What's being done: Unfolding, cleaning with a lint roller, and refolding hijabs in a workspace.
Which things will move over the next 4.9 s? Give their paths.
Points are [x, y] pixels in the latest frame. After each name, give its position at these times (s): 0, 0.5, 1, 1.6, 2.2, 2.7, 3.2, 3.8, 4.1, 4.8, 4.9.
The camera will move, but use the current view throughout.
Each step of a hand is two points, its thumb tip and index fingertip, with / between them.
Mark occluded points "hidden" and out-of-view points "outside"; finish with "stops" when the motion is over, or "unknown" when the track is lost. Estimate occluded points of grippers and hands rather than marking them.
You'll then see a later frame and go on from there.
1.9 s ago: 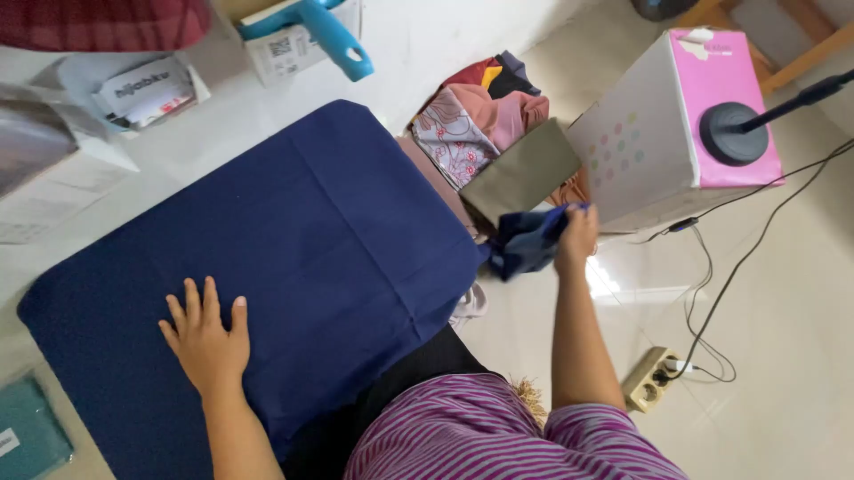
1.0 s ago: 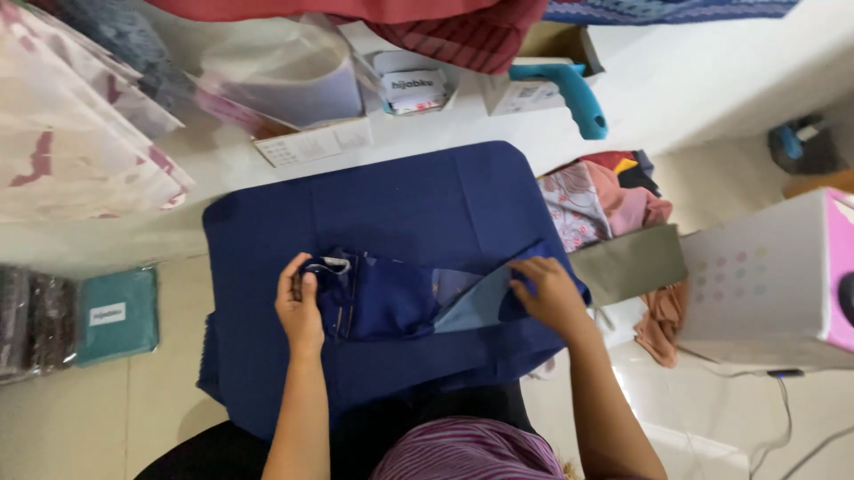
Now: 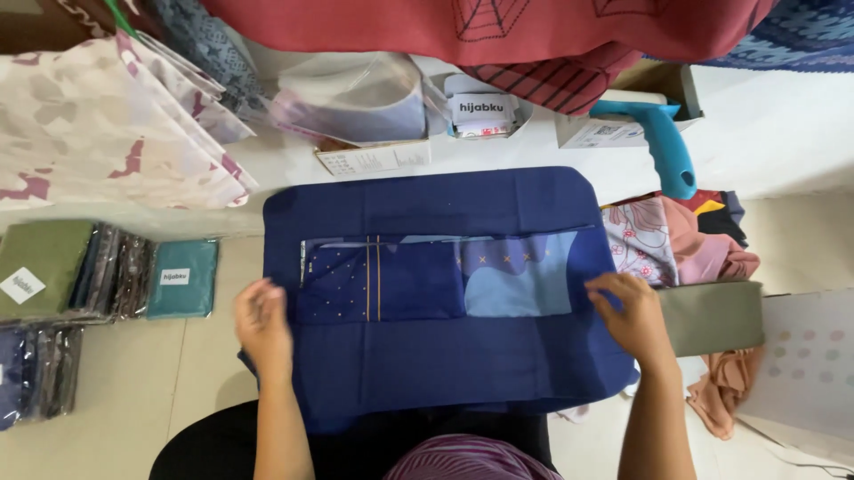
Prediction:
navy floral patterned hijab: [447, 277] [440, 269] [436, 266] [446, 262] [426, 246] [422, 267] [423, 285] [466, 349] [434, 331] [363, 328] [360, 331]
left hand: [281, 288]/[266, 280] [338, 264]/[334, 260] [330, 258]/[323, 241] [322, 257]/[309, 241] [241, 233]/[244, 225] outside outside/[14, 363] [505, 308]/[492, 232] [451, 249]/[445, 229] [32, 272]/[35, 266] outside
right hand: [590, 295]/[585, 288] [551, 245]/[553, 235] [524, 240]/[525, 224] [336, 278]/[339, 274] [592, 230]/[594, 232] unknown

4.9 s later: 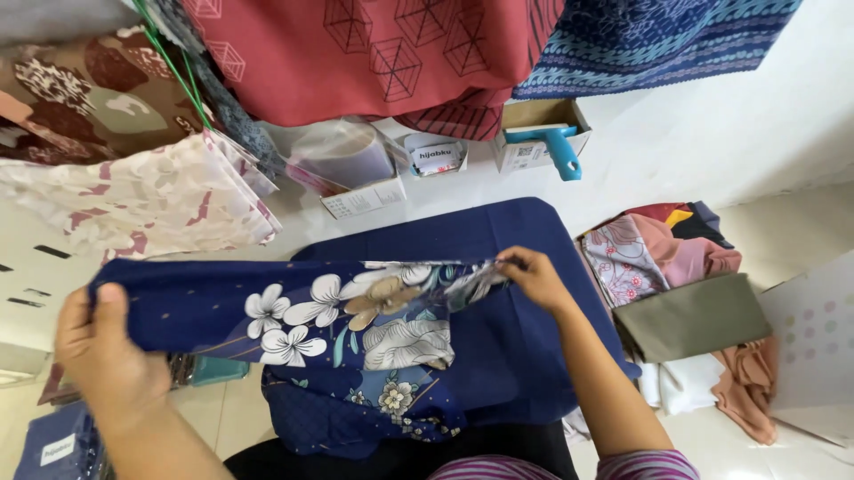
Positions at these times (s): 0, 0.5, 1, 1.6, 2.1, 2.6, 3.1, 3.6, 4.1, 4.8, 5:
navy floral patterned hijab: [360, 327] [363, 280] [421, 238] [441, 327] [437, 303] [455, 310] [429, 326] [427, 328] [418, 312] [416, 308] [405, 307]
right hand: [502, 268]/[498, 263] [677, 151]/[674, 141] [853, 54]/[844, 56] [551, 202]/[558, 201] [533, 211]/[549, 208] [507, 238]/[512, 215] [570, 315]/[585, 330] [564, 350]/[569, 357] [543, 277]/[539, 279] [488, 300]/[486, 298] [477, 305]/[465, 312]

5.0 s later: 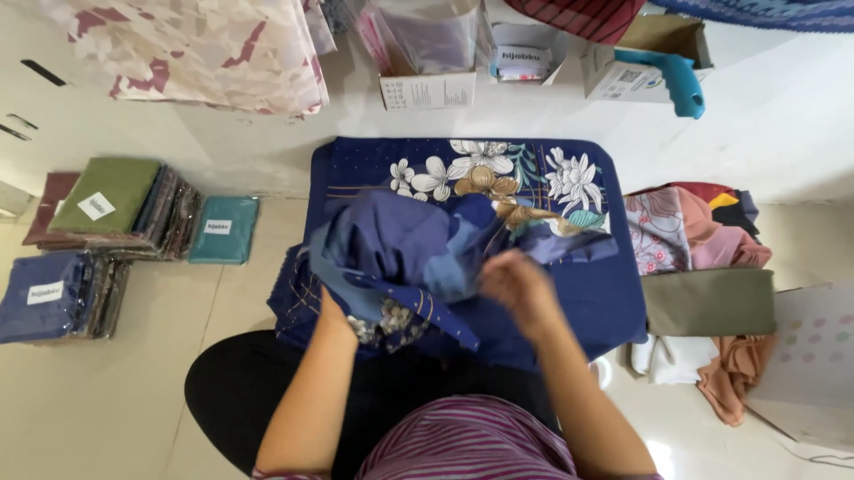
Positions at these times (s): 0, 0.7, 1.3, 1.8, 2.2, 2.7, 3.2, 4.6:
navy floral patterned hijab: [434, 247] [440, 228] [476, 342] [465, 317] [468, 306] [468, 296] [461, 288] [462, 257]
left hand: [317, 231]/[350, 227] [283, 405]/[296, 390] [290, 404]/[297, 402] [361, 278]/[345, 273] [361, 294]/[352, 304] [306, 347]/[299, 364] [295, 369]/[297, 377] [341, 161]/[334, 164]
right hand: [511, 261]/[495, 266] [456, 266]/[463, 269] [642, 475]/[642, 470] [539, 284]/[562, 285] [570, 316]/[579, 318] [641, 409]/[646, 408] [645, 403]/[657, 405] [595, 165]/[611, 144]

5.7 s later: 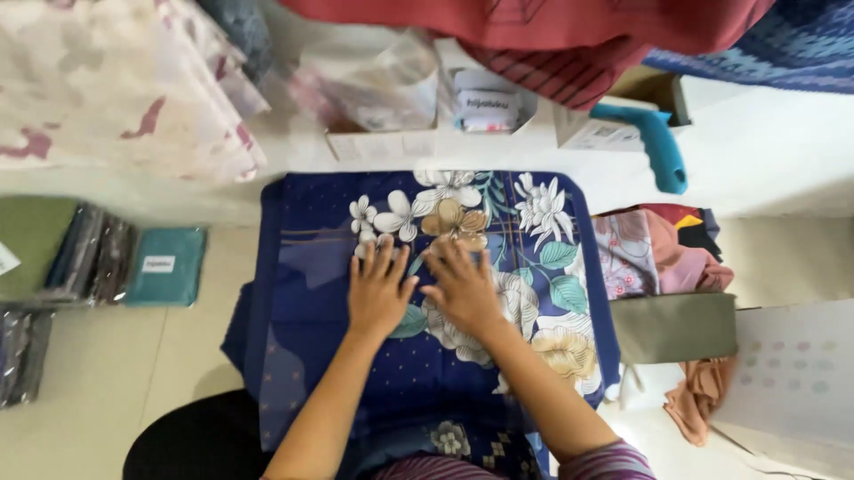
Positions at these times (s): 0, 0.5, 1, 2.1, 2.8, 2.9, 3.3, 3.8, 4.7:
teal-handled lint roller: [650, 127] [650, 127] [707, 82] [509, 290] [374, 262] [385, 256] [605, 247] [370, 220] [530, 226]
left hand: [412, 277]/[402, 247] [275, 311]/[246, 292] [266, 327]/[252, 309] [279, 328]/[272, 300] [326, 249]/[317, 225] [321, 248]/[314, 223] [329, 251]/[321, 226] [328, 224]/[318, 199] [327, 221]/[317, 199]
right hand: [429, 288]/[432, 252] [641, 249]/[660, 228] [700, 128]/[719, 108] [522, 289]/[539, 296] [376, 242]/[408, 250] [395, 231]/[416, 241] [627, 234]/[635, 246] [387, 207]/[402, 216] [567, 223]/[574, 232]

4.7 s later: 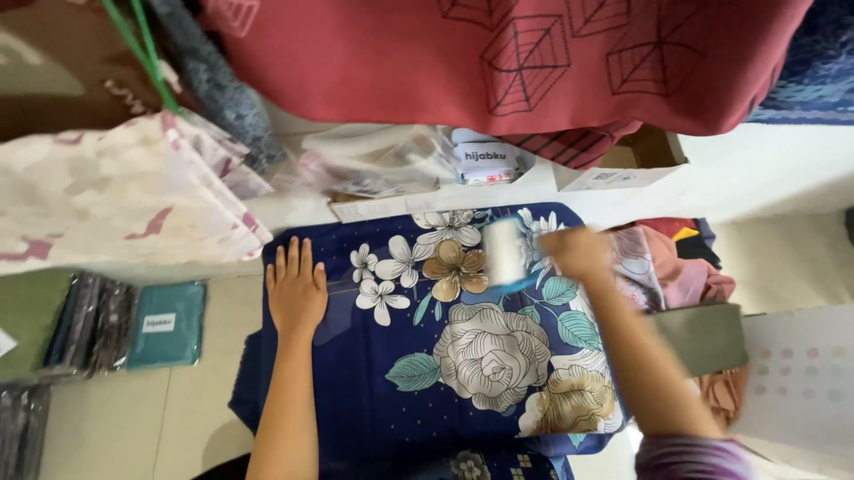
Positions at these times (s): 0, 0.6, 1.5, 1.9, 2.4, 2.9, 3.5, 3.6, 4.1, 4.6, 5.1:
navy floral patterned hijab: [447, 340] [447, 340] [447, 340] [447, 340] [447, 340] [447, 340] [447, 340] [447, 340] [447, 340] [433, 366] [441, 357]
teal-handled lint roller: [523, 249] [531, 280] [407, 318] [605, 310] [350, 374] [595, 340] [669, 172] [664, 176] [657, 188] stops
left hand: [320, 264]/[307, 241] [319, 266]/[304, 241] [302, 322]/[290, 295] [306, 321]/[291, 294] [305, 355]/[290, 325] [314, 355]/[298, 325] [319, 357]/[300, 328] [318, 357]/[300, 328] [276, 408]/[269, 397] outside outside
right hand: [559, 246]/[567, 253] [546, 276]/[570, 292] [423, 310]/[444, 315] [626, 299]/[637, 309] [364, 350]/[383, 361] [612, 327]/[627, 345] [695, 188]/[667, 201] [686, 183]/[662, 193] [655, 355]/[643, 362] [616, 457]/[619, 461] [636, 453]/[624, 442]

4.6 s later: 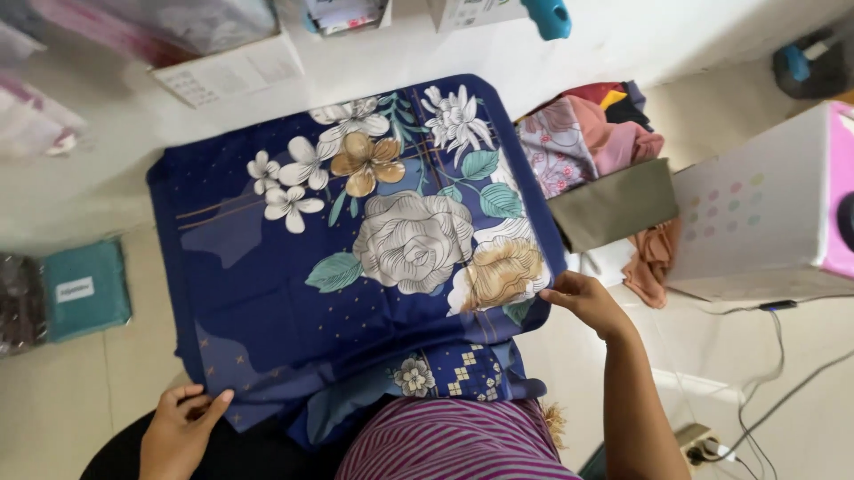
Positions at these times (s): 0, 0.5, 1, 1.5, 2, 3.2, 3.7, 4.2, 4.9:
navy floral patterned hijab: [367, 260] [369, 249] [371, 242] [360, 232] [359, 234] [359, 236] [369, 240] [351, 241] [338, 226]
teal-handled lint roller: [544, 13] [544, 13] [544, 13] [544, 13] [544, 13] [544, 13] [544, 13] outside [280, 283]
left hand: [226, 398]/[200, 399] [219, 403]/[219, 412] [46, 213]/[52, 208] [158, 151]/[148, 161] [166, 167]/[148, 173] [298, 322]/[306, 285] [211, 389]/[218, 384] [211, 345]/[206, 327] [186, 288]/[174, 266]
right hand: [544, 295]/[548, 298] [562, 287]/[552, 282] [567, 74]/[565, 74] [471, 74]/[476, 80] [464, 87]/[476, 79] [502, 232]/[511, 216] [527, 216]/[530, 204] outside [278, 277]/[308, 263]

